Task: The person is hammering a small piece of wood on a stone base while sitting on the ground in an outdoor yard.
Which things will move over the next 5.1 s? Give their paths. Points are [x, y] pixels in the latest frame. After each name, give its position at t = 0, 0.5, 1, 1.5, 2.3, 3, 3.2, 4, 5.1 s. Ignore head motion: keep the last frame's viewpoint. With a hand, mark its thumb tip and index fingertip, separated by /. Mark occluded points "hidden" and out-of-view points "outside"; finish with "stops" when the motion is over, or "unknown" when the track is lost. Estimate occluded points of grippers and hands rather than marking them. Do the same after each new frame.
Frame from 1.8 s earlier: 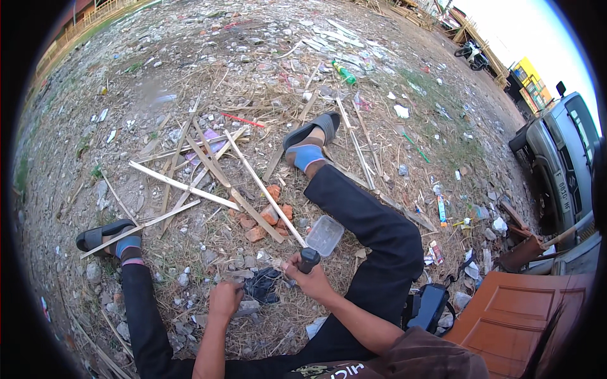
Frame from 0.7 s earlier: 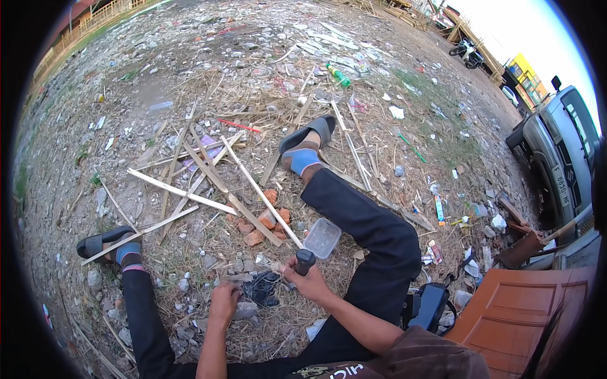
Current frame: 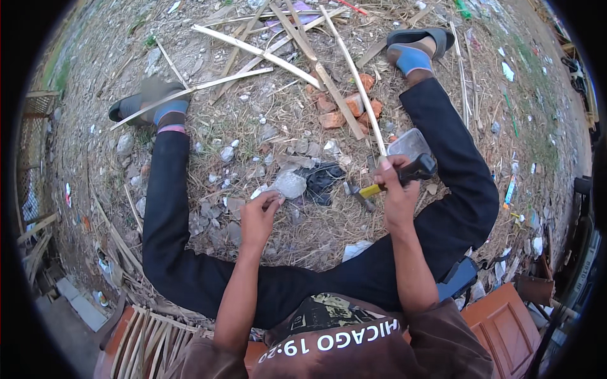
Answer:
claw hammer with yellow and black handle: [381, 187] [387, 183] [389, 197] [388, 202] [352, 178] [326, 193] [326, 195] [328, 190] [315, 177]
left hand: [279, 201]/[275, 193] [283, 193]/[280, 182] [286, 193]/[278, 185] [276, 186]/[275, 182] [278, 185]/[276, 182] [286, 197]/[285, 190] [283, 194]/[282, 187] [287, 204]/[281, 189] [280, 191]/[276, 185]
right hand: [383, 161]/[383, 164] [420, 146]/[419, 149] [429, 211]/[438, 200] [419, 217]/[423, 204] [385, 209]/[388, 197] [351, 230]/[355, 220] [349, 232]/[353, 222] [349, 228]/[354, 217] [332, 213]/[338, 201]

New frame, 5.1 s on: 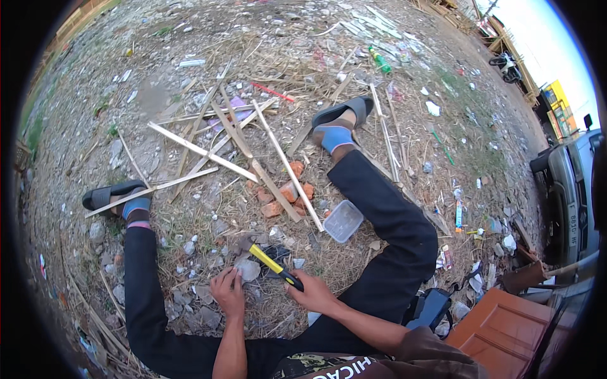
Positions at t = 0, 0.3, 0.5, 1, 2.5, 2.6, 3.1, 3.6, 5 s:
claw hammer with yellow and black handle: [267, 260] [265, 261] [264, 260] [266, 260] [272, 272] [272, 272] [272, 274] [272, 275] [274, 278]
left hand: [239, 275]/[235, 270] [233, 270]/[230, 267] [232, 268]/[230, 268] [240, 271]/[237, 270] [250, 279]/[238, 267] [256, 285]/[239, 270] [260, 286]/[240, 271] stops
right hand: [287, 287]/[291, 276] [286, 289]/[289, 280] [285, 289]/[288, 280] [286, 288]/[290, 277] [304, 295]/[298, 280] [303, 295]/[298, 279] [305, 295]/[298, 280] [305, 298]/[296, 282] [302, 299]/[293, 284]

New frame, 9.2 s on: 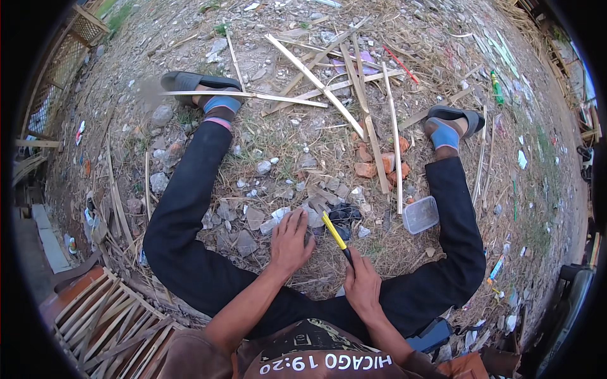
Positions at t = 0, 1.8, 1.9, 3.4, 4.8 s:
left hand: [311, 239]/[304, 213] [303, 209]/[293, 193] [303, 209]/[293, 193] unknown

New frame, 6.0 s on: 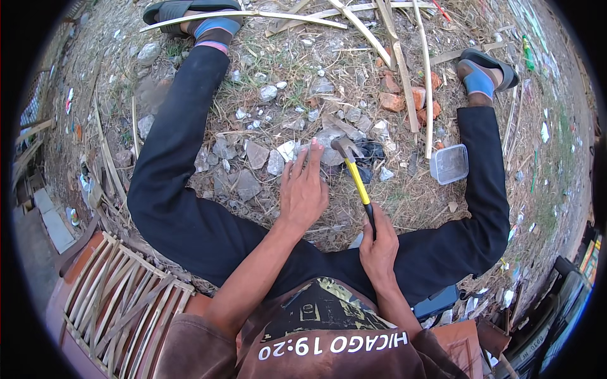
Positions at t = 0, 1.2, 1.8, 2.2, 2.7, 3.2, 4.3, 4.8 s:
right hand: [368, 221]/[374, 200] [368, 223]/[371, 202] [364, 222]/[369, 198] [368, 221]/[373, 199] [367, 222]/[371, 200] [367, 223]/[372, 200] [359, 220]/[367, 210] [354, 219]/[361, 212]

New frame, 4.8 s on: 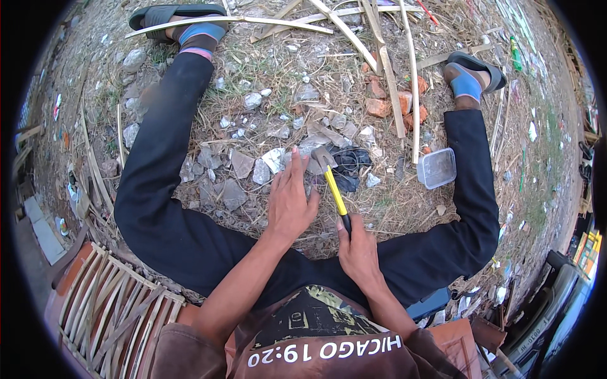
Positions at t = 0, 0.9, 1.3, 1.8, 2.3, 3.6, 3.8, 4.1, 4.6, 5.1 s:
left hand: [310, 189]/[291, 146] [303, 152]/[290, 138] [303, 156]/[291, 140] [304, 155]/[290, 140] stops

